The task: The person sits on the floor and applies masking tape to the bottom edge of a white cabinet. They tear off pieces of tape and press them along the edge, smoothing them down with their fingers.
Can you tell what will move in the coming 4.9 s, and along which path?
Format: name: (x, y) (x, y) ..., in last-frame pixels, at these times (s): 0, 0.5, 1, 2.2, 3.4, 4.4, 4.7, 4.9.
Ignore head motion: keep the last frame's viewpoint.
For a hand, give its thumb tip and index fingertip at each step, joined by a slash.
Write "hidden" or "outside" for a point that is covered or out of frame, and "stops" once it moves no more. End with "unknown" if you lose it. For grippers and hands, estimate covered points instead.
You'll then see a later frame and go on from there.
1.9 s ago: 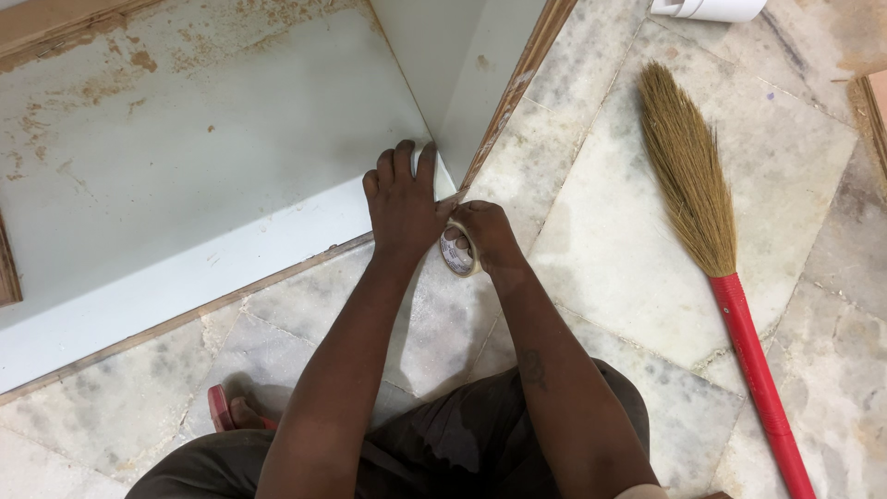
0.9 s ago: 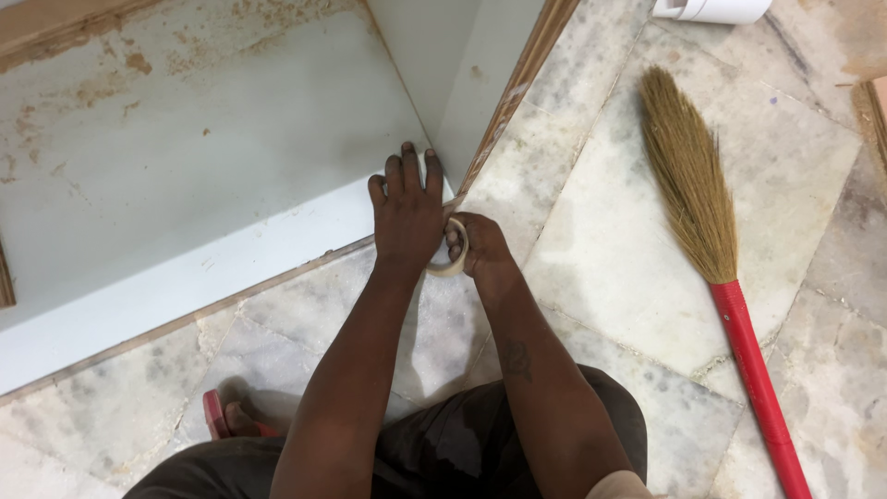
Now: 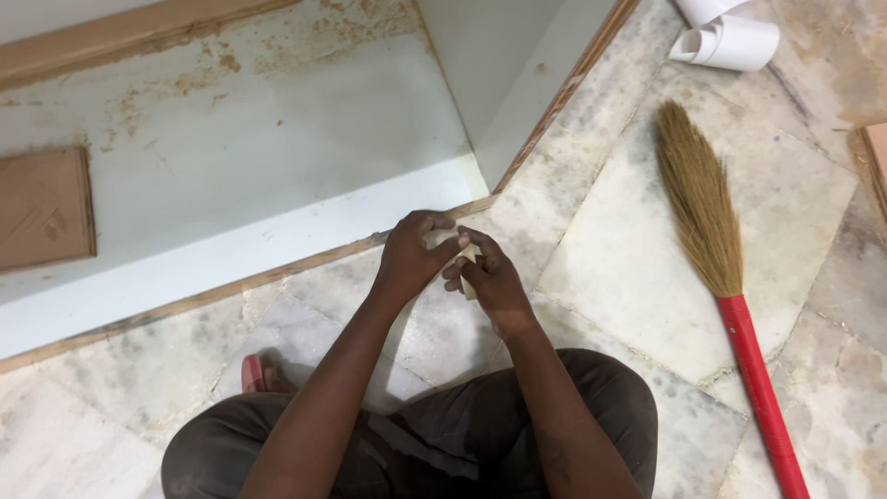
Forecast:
left hand: (465, 238)/(444, 219) (436, 210)/(434, 211) (441, 180)/(435, 175) (441, 231)/(438, 187) (439, 227)/(442, 186) (450, 224)/(436, 191) stops
right hand: (460, 259)/(460, 230) (455, 252)/(465, 241) (462, 235)/(454, 236) (461, 236)/(453, 240) (455, 223)/(453, 238) (461, 228)/(454, 237) (458, 236)/(453, 242) (462, 241)/(451, 241)

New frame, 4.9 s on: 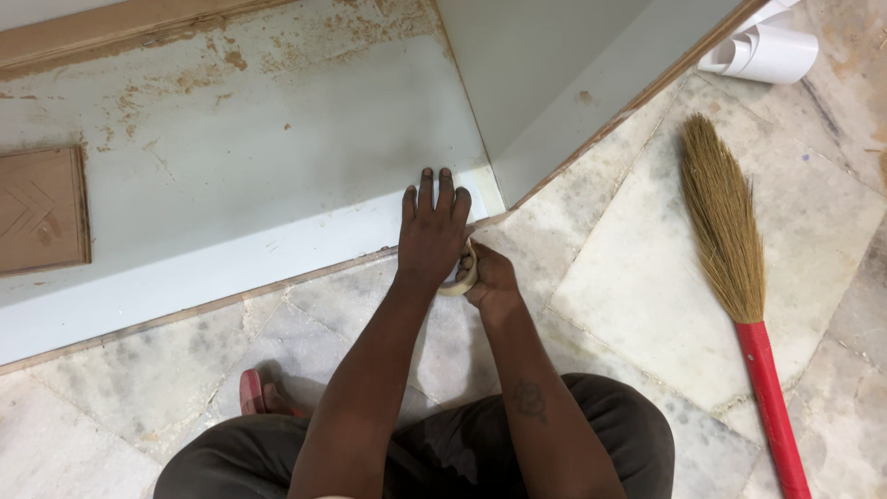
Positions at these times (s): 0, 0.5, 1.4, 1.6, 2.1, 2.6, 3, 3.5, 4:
roll of masking tape: (459, 269) (482, 321) (437, 310) (446, 308) (437, 296) (441, 297) (444, 297) (442, 303) (444, 289)
left hand: (469, 229)/(457, 193) (463, 210)/(468, 185) (423, 253)/(418, 259) (436, 215)/(428, 212) (426, 202)/(420, 197) (438, 207)/(410, 153) (430, 173)/(410, 146) (425, 244)/(431, 208) (424, 242)/(430, 206)
right hand: (473, 242)/(462, 242) (509, 298)/(502, 289) (435, 296)/(451, 268) (445, 281)/(440, 275) (444, 265)/(434, 264) (445, 265)/(437, 263) (450, 265)/(440, 269) (449, 266)/(441, 272) (440, 245)/(437, 261)

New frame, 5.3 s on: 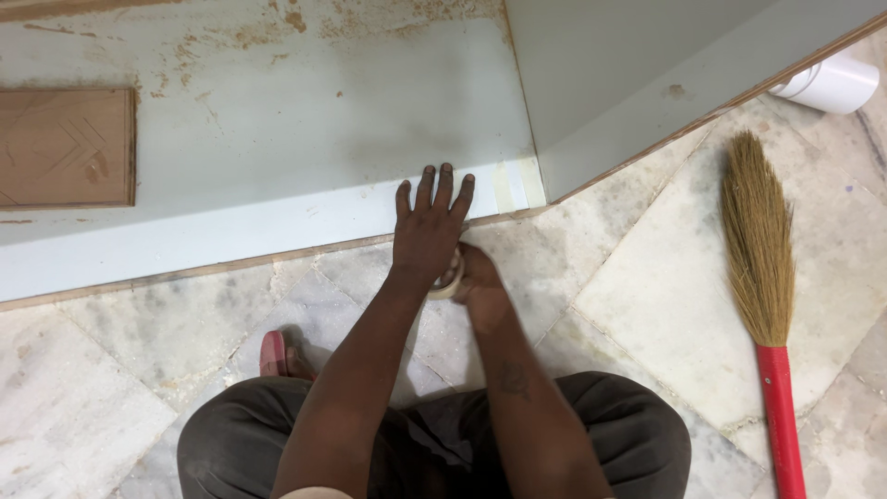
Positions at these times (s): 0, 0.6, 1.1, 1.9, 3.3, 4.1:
roll of masking tape: (446, 274) (452, 295) (444, 289) (438, 279) (437, 303) (435, 286)
left hand: (453, 230)/(466, 180) (453, 264)/(441, 218) (441, 254)/(432, 257) (427, 190)/(424, 187) (445, 243)/(421, 183) (427, 244)/(419, 182)
right hand: (451, 239)/(443, 240) (457, 278)/(457, 259) (449, 272)/(475, 241) (444, 248)/(436, 249) (440, 265)/(432, 277) (433, 249)/(426, 255)

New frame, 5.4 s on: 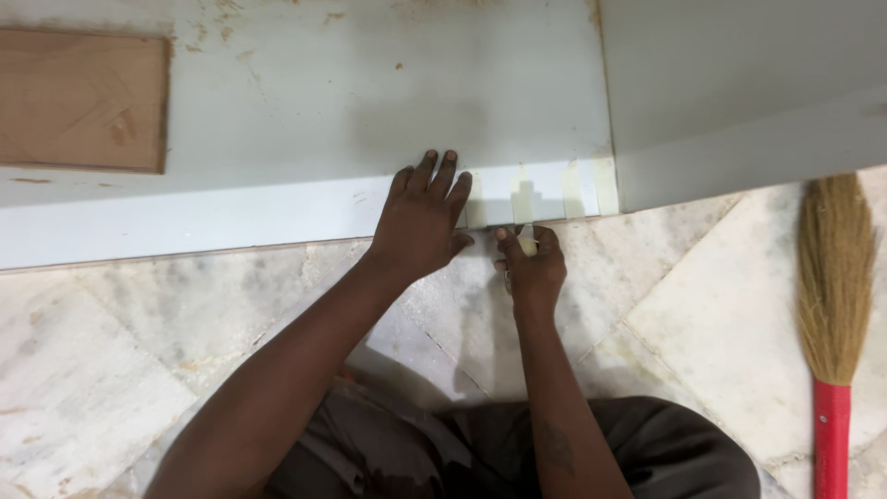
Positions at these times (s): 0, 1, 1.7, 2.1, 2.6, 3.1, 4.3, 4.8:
roll of masking tape: (520, 258) (522, 264) (529, 277) (530, 276) (517, 266) (509, 257) (442, 286) (440, 279)
left hand: (467, 240)/(462, 173) (456, 205)/(459, 174) (456, 229)/(457, 190) (448, 208)/(454, 182) (446, 208)/(449, 188) (440, 199)/(447, 184) (446, 250)/(433, 254) (435, 187)/(430, 183)
right hand: (499, 229)/(515, 232) (507, 242)/(527, 242) (519, 254)/(535, 251) (519, 252)/(537, 245) (508, 241)/(524, 234) (502, 230)/(518, 227) (442, 270)/(467, 235) (447, 249)/(454, 243)

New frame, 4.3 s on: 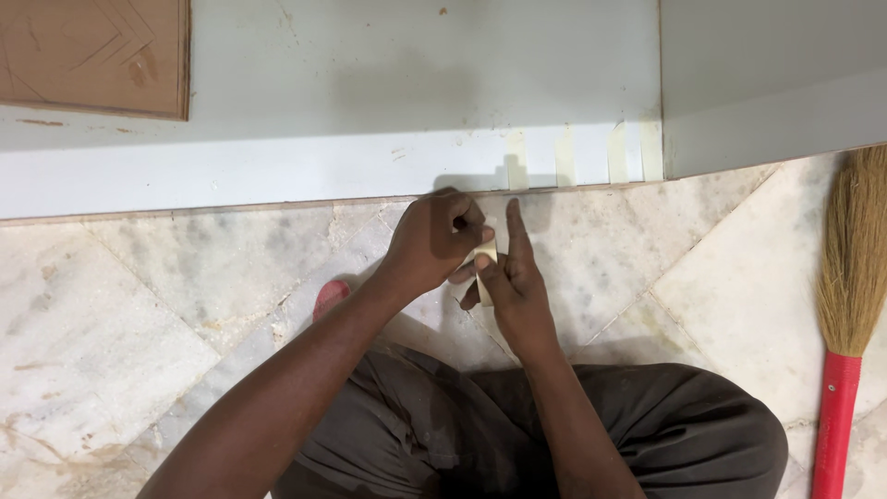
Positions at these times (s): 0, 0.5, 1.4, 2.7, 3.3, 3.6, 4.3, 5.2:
roll of masking tape: (481, 269) (476, 258) (472, 248) (471, 253) (466, 244) (467, 240) (458, 225) (494, 266)
left hand: (489, 229)/(472, 232) (477, 150)/(472, 145) (481, 126)/(455, 77) (454, 190)/(479, 140) (470, 194)/(480, 134) (468, 182)/(480, 124) (463, 178)/(480, 133) (497, 188)/(485, 142)
right hand: (485, 253)/(511, 210) (488, 226)/(491, 215) (483, 217)/(482, 206) (473, 211)/(464, 223) (464, 199)/(457, 203) (465, 200)/(458, 200) (484, 196)/(469, 192) (524, 239)/(510, 238)

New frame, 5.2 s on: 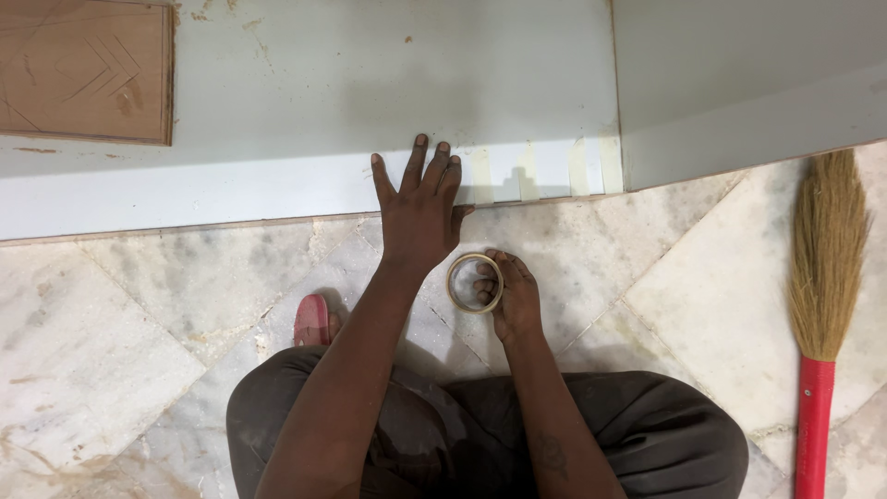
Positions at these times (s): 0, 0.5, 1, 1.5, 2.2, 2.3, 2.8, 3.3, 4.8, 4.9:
roll of masking tape: (474, 283) (509, 329) (383, 476) outside (137, 486) (109, 477) outside outside (410, 314) (407, 316)
left hand: (467, 206)/(452, 165) (431, 204)/(445, 166) (333, 468)/(352, 465) outside (185, 477)/(164, 473) (193, 491)/(172, 484) outside/(225, 498) outside/(194, 493) (291, 251)/(254, 172) (290, 252)/(252, 168)
right hand: (501, 255)/(489, 256) (523, 303)/(514, 289) outside/(398, 416) outside outside/(154, 494) outside/(133, 491) outside outside (395, 323)/(401, 290) (392, 322)/(396, 289)

